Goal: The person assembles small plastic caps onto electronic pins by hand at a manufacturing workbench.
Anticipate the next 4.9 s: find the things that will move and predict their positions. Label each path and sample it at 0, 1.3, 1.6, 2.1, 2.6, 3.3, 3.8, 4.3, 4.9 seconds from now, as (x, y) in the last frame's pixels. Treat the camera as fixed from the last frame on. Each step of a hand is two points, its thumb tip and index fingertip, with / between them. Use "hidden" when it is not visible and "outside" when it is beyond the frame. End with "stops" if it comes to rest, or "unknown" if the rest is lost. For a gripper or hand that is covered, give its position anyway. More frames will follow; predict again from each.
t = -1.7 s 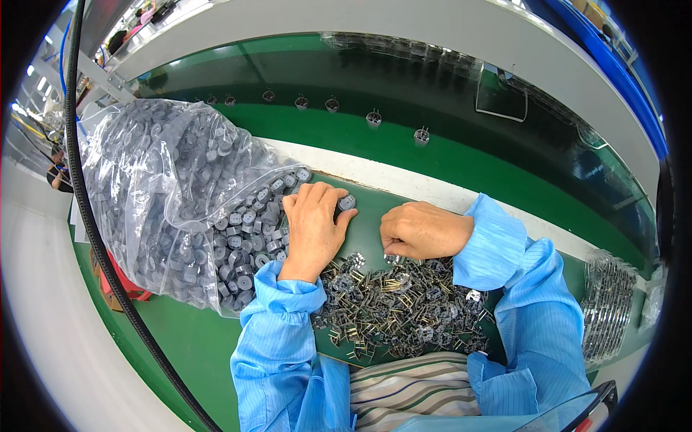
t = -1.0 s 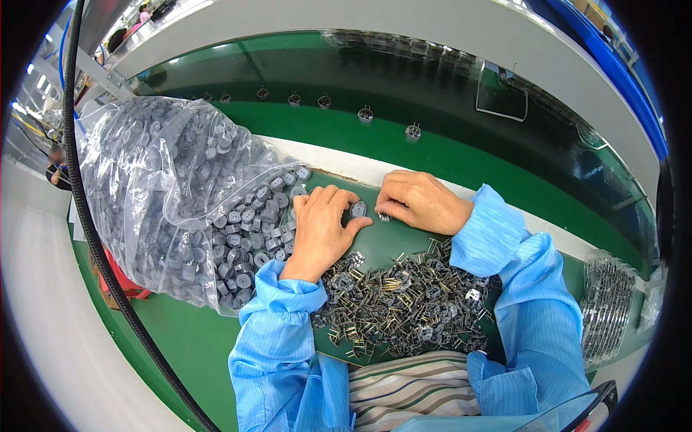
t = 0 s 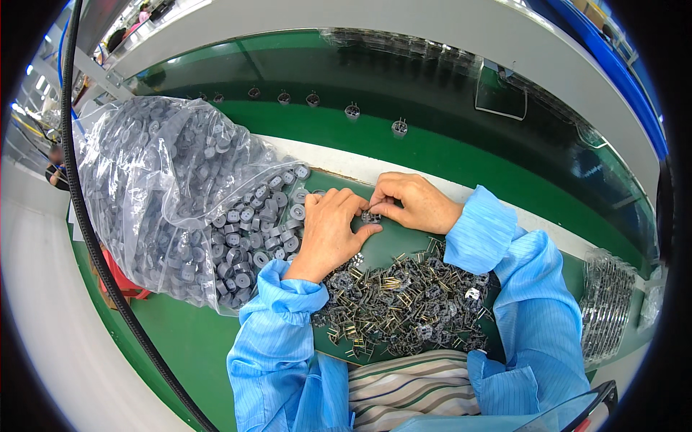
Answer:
gray plastic cap: (368, 218) hidden (412, 134) stops
gray plastic cap: hidden hidden hidden hidden (339, 207) (374, 211) (372, 212) (394, 170) (410, 128)
metal pin component: (371, 216) hidden (412, 130) stops
metal pin component: hidden hidden hidden hidden (381, 205) (377, 209) (373, 210) (395, 169) (410, 125)
left hand: (379, 229)/(365, 212) (329, 200)/(320, 180) (321, 196)/(308, 176) (319, 203)/(324, 184) (347, 211)/(337, 184) (371, 222)/(364, 203) (375, 226)/(367, 201) (367, 213)/(360, 207) (363, 216)/(363, 194)
right hand: (377, 212)/(379, 205) (405, 171)/(404, 151) (385, 269)/(379, 258) (390, 273)/(390, 268) (382, 202)/(388, 199) (380, 204)/(381, 197) (376, 212)/(379, 200) (400, 181)/(395, 165) (383, 273)/(376, 263)

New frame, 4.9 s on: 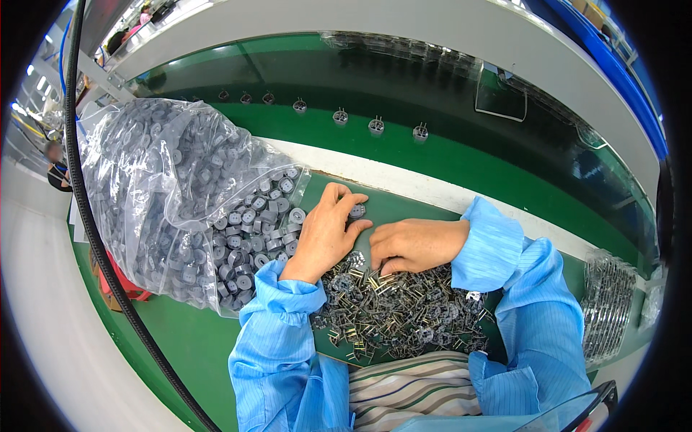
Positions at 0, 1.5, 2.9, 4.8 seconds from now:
gray plastic cap: (357, 211) (367, 211) (370, 217) (382, 122)
metal pin component: hidden (377, 208) (371, 215) (382, 119)
right hand: (383, 276)/(377, 266) (379, 204)/(383, 199) (377, 212)/(379, 203) (386, 223)/(383, 209)

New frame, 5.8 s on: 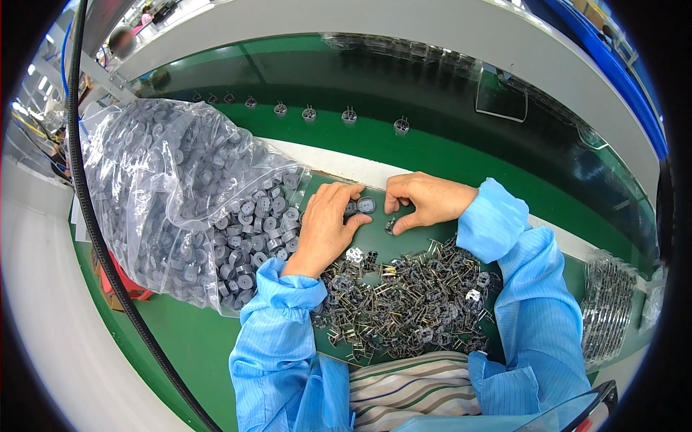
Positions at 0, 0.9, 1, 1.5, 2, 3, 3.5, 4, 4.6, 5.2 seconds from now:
gray plastic cap: (367, 205) (367, 218) (369, 216) (405, 153) (386, 114) stops
gray plastic cap: (350, 208) (354, 219) (355, 218) (353, 217) (346, 205) (361, 211) (364, 216) (387, 168) (417, 124) (417, 124)
metal pin component: (390, 226) (369, 216) (371, 215) (407, 152) (386, 112) stops
metal pin component: hidden hidden hidden hidden hidden (384, 212) (363, 215) (386, 167) (417, 121) (417, 121)
left hand: (364, 217)/(359, 191) (373, 227)/(368, 206) (373, 225)/(367, 205) (368, 226)/(368, 209) (364, 217)/(357, 196) (368, 223)/(360, 206) (377, 226)/(369, 207) (346, 200)/(330, 176) (309, 191)/(310, 171) (330, 184)/(360, 181)
right hand: (394, 226)/(391, 210) (378, 215)/(382, 204) (379, 216)/(382, 204) (409, 162)/(408, 148) (378, 274)/(368, 262) (385, 210)/(387, 203) (376, 214)/(380, 203) (392, 169)/(395, 163) (381, 253)/(377, 241) (402, 211)/(396, 201)

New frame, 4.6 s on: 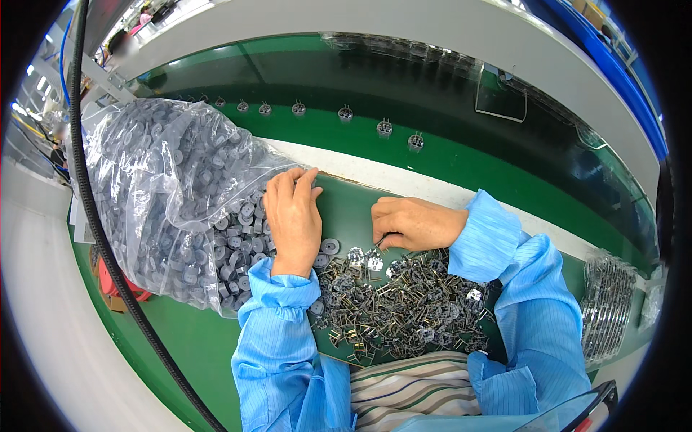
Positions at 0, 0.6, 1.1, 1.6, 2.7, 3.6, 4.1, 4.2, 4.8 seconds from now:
gray plastic cap: hidden (365, 201) (404, 202) (417, 168) (433, 181) (475, 139) (481, 127) stops
gray plastic cap: hidden (380, 221) (412, 225) (415, 174) (430, 171) (438, 147) (423, 154) (425, 154) (451, 167)
metal pin component: hidden hidden hidden (430, 206) (455, 173) (475, 137) (481, 125) stops
metal pin component: hidden hidden hidden hidden hidden hidden (460, 206) (451, 200) (458, 161)
left hand: (311, 191)/(312, 172) (333, 184)/(362, 181) (372, 201)/(376, 186) (385, 191)/(388, 165) (398, 206)/(405, 190) (400, 171)/(406, 154) (394, 182)/(397, 161) (395, 180)/(398, 160) (410, 202)/(403, 177)
right hand: (382, 254)/(379, 242) (404, 212)/(397, 202) (406, 217)/(404, 211) (406, 209)/(399, 209) (410, 195)/(415, 185) (462, 140)/(468, 135) (415, 216)/(413, 213) (418, 210)/(416, 208) (415, 184)/(418, 181)

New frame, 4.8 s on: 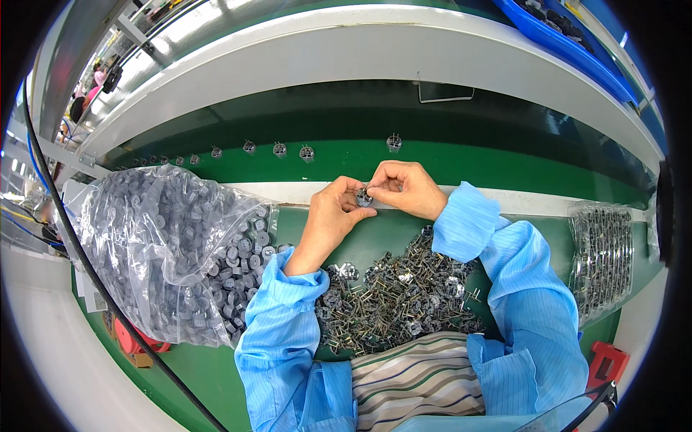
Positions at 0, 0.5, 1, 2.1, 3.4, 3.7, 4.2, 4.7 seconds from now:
gray plastic cap: (364, 199) (365, 200) (419, 132) (344, 130) stops
gray plastic cap: hidden hidden hidden hidden (300, 183) (349, 194) (358, 190) (373, 196)
metal pin component: (365, 194) (366, 199) (419, 131) (344, 127) stops
metal pin component: hidden hidden hidden (356, 258) (369, 216) (363, 227) (369, 205) (374, 196)
left hand: (372, 210)/(360, 188) (375, 203)/(356, 192) (270, 219)/(267, 223) (292, 238)/(284, 212) (300, 193)/(303, 185) (356, 201)/(362, 184) (358, 193)/(364, 169) (364, 196)/(373, 178)
right hand: (372, 194)/(374, 190) (374, 195)/(378, 190) (425, 128)/(427, 122) (367, 255)/(362, 251) (368, 210)/(370, 208) (367, 216)/(367, 212) (369, 198)/(366, 200) (373, 190)/(385, 184)

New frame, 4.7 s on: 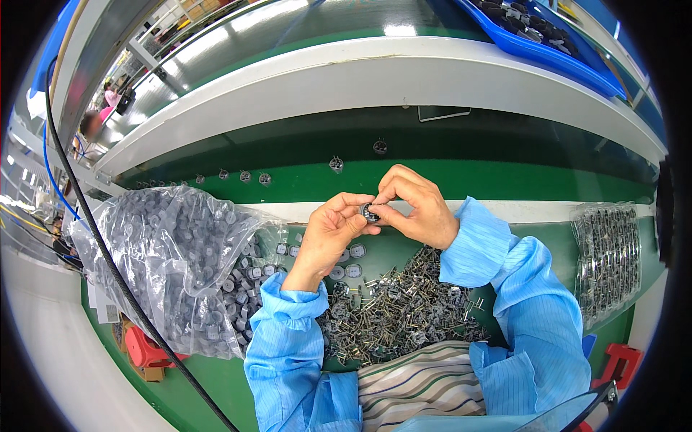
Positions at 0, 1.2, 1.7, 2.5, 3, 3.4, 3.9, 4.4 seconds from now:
gray plastic cap: (370, 213) (387, 165) stops
gray plastic cap: hidden (354, 252) (349, 218) (352, 218) (367, 228) (367, 224) (381, 195) (405, 164)
gray plastic cap: hidden hidden hidden (336, 222) (352, 229) (353, 225) (352, 218) (339, 203)
metal pin component: (371, 213) (387, 162) stops
metal pin component: hidden hidden (385, 252) (383, 244) (369, 227) (368, 223) (382, 193) (406, 161)
left hand: (367, 215)/(375, 197) (357, 256)/(356, 243) (355, 220)/(350, 207) (356, 228)/(350, 207) (370, 236)/(363, 212) (370, 233)/(362, 207) (364, 219)/(357, 210) (332, 191)/(347, 186)
right hand: (375, 208)/(385, 202) (393, 287)/(391, 277) (378, 249)/(385, 239) (381, 248)/(378, 242) (372, 223)/(375, 214) (371, 222)/(376, 212) (383, 195)/(380, 189) (396, 251)/(389, 240)

